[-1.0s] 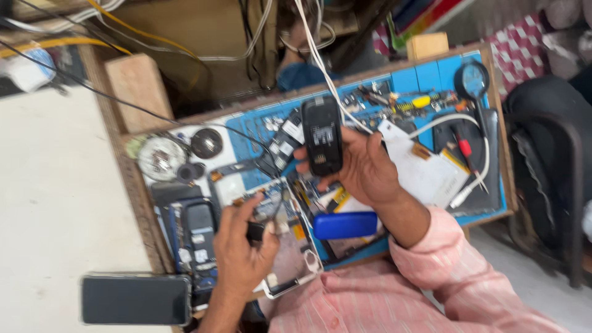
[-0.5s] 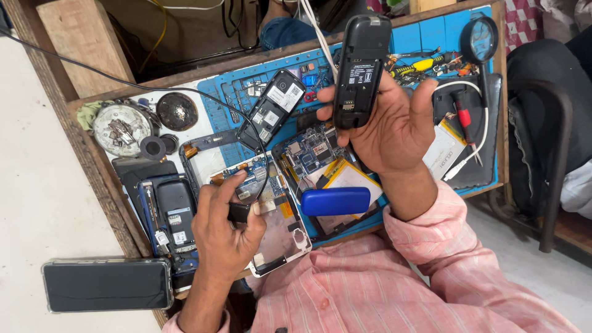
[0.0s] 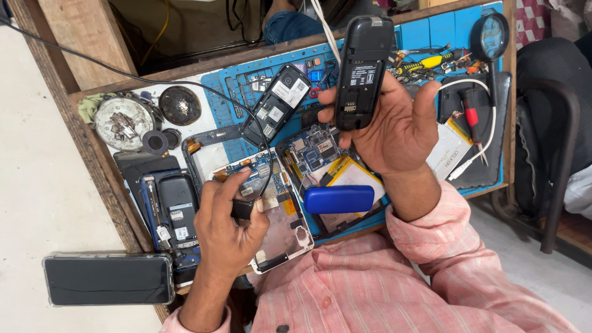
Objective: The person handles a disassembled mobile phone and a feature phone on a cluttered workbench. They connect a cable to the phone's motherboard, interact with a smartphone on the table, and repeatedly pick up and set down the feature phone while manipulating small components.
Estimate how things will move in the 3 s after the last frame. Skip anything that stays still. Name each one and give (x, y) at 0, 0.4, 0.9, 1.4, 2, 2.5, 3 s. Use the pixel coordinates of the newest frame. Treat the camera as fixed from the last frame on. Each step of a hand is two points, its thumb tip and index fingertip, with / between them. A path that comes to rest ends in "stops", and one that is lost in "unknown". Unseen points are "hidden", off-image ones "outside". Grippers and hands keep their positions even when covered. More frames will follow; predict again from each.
black feature phone with open back: (364, 73) (361, 76) (359, 78) (356, 80) (340, 92) (359, 93) (357, 90)
left hand: (260, 201)/(245, 172) (260, 202)/(245, 172) (262, 203)/(244, 173) (263, 203)/(246, 172) (261, 214)/(245, 181) (253, 185)/(242, 164) (269, 211)/(261, 187)
right hand: (443, 84)/(354, 78) (439, 85)/(352, 78) (437, 88)/(350, 83) (435, 89)/(347, 85) (397, 95)/(329, 85) (382, 107)/(347, 84) (368, 115)/(345, 80)

